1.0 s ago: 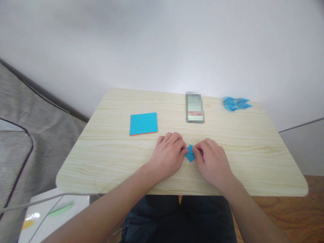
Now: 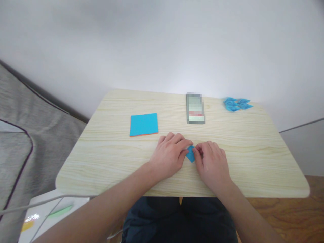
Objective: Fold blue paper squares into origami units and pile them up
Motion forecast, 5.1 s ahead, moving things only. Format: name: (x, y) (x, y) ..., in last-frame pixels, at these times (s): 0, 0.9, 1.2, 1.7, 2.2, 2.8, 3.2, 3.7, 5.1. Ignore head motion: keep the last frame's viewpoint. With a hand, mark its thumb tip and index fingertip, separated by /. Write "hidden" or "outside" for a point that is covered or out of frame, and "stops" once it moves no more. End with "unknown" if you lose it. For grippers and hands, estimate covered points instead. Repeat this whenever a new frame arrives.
blue folded origami unit: (191, 154) (193, 154) (192, 154) (194, 156) (202, 148) (192, 153) stops
left hand: (187, 150)/(192, 147) (188, 150)/(194, 146) (187, 150)/(193, 147) (188, 152)/(193, 150) (194, 148)/(197, 145) (187, 156)/(187, 158) (186, 153)/(187, 155) (188, 153)/(186, 154) (188, 153)/(193, 151)
right hand: (195, 150)/(197, 153) (194, 152)/(198, 151) (200, 151)/(201, 152) (201, 152)/(201, 150) (204, 151)/(203, 150) (198, 160)/(197, 160) (199, 156)/(198, 155) stops

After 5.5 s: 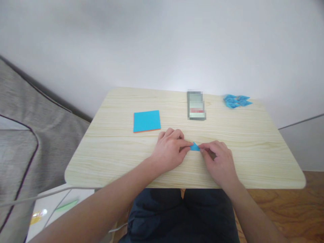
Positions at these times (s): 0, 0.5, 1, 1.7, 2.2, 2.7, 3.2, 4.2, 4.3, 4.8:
blue folded origami unit: (194, 147) (193, 147) (196, 146) (194, 136) (228, 54) (240, 31) (239, 53) (238, 60) (239, 61) (250, 47)
left hand: (190, 148)/(193, 145) (190, 148)/(191, 146) (190, 149)/(190, 148) (188, 138)/(193, 135) (220, 59)/(220, 58) (245, 12)/(232, 30) (245, 32)/(234, 45) (246, 40)/(236, 50) (246, 39)/(239, 43) (254, 40)/(260, 24)
right hand: (202, 149)/(199, 149) (196, 149)/(197, 145) (195, 151)/(195, 144) (196, 142)/(194, 133) (232, 56)/(224, 64) (249, 31)/(233, 49) (243, 55)/(235, 60) (242, 64)/(233, 63) (240, 62)/(234, 64) (241, 49)/(235, 63)

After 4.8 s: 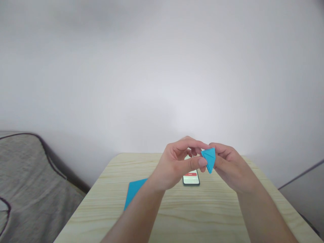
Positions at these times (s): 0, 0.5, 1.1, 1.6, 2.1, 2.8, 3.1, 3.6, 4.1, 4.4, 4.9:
blue folded origami unit: (209, 159) (201, 152) (201, 151) (199, 150) (197, 151) (197, 157) (198, 157) (202, 154) (201, 159) (201, 167) (201, 153)
left hand: (207, 162)/(209, 150) (202, 153)/(202, 150) (202, 149)/(200, 150) (198, 148)/(198, 151) (194, 149)/(195, 149) (194, 158)/(199, 161) (195, 158)/(201, 161) (197, 152)/(202, 151) (201, 153)/(203, 153) (203, 157)/(205, 156) (196, 153)/(199, 155)
right hand: (206, 156)/(205, 162) (202, 155)/(196, 161) (201, 154)/(199, 162) (200, 154)/(199, 162) (198, 156)/(197, 161) (201, 159)/(199, 158) (203, 157)/(201, 157) (208, 150)/(207, 149) (201, 155)/(200, 155) (199, 161)/(200, 167) (202, 152)/(204, 158)

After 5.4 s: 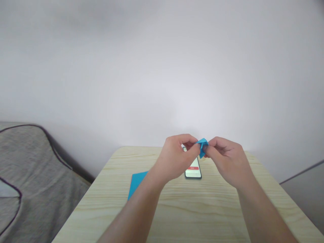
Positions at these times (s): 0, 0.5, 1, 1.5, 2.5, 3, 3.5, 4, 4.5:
blue folded origami unit: (203, 146) (203, 144) (206, 140) (209, 138) (205, 142) (201, 143) (204, 145) (206, 144) (205, 147)
left hand: (200, 145)/(202, 152) (199, 145)/(196, 155) (200, 144)/(205, 140) (201, 143)/(206, 139) (202, 143)/(202, 142) (202, 144)/(200, 139) (202, 144)/(200, 140) (204, 145)/(203, 146) (204, 145)/(204, 148)
right hand: (204, 146)/(205, 153) (204, 147)/(204, 155) (206, 141)/(207, 150) (205, 141)/(204, 150) (207, 142)/(202, 145) (205, 147)/(204, 142) (207, 146)/(206, 145) (206, 149)/(206, 147) (208, 147)/(207, 150)

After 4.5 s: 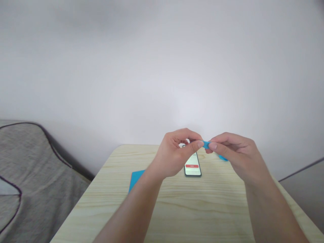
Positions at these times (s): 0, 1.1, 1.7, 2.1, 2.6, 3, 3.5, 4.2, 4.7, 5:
blue folded origami unit: (206, 144) (209, 144) (207, 144) (205, 141) (205, 141) (205, 141) (203, 137) (203, 138) (205, 138) (206, 140)
left hand: (205, 142)/(205, 146) (203, 140)/(200, 148) (204, 141)/(193, 152) (200, 137)/(191, 151) (199, 135)/(192, 150) (199, 144)/(203, 137) (197, 138)/(200, 135) (198, 140)/(202, 137) (201, 141)/(204, 136) (202, 142)/(206, 137)
right hand: (209, 144)/(208, 147) (204, 145)/(204, 152) (210, 141)/(211, 155) (215, 138)/(216, 154) (214, 138)/(214, 153) (213, 136)/(216, 151) (214, 134)/(215, 135) (208, 141)/(209, 138) (209, 141)/(207, 138) (210, 142)/(206, 140)

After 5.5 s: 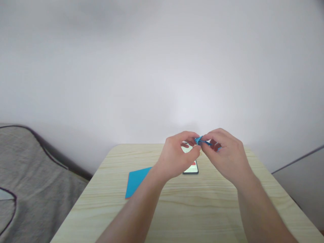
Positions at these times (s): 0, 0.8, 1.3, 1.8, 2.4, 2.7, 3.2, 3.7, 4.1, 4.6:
blue folded origami unit: (201, 141) (224, 158) (239, 155) (237, 153) stops
left hand: (199, 147)/(201, 138) (206, 153)/(207, 148) (181, 155)/(182, 154) (155, 188)/(154, 180) (145, 192)/(144, 185) (147, 193)/(145, 186) (145, 191)/(146, 188) (149, 183)/(148, 187) (146, 187)/(147, 188) (145, 187)/(146, 189)
right hand: (204, 144)/(201, 142) (226, 158)/(225, 156) (240, 156)/(237, 156) (238, 154)/(235, 153) (232, 157)/(229, 154) (178, 187)/(175, 185) (156, 189)/(155, 188) (153, 186)/(150, 188) (154, 185)/(151, 187) (152, 192)/(149, 189)

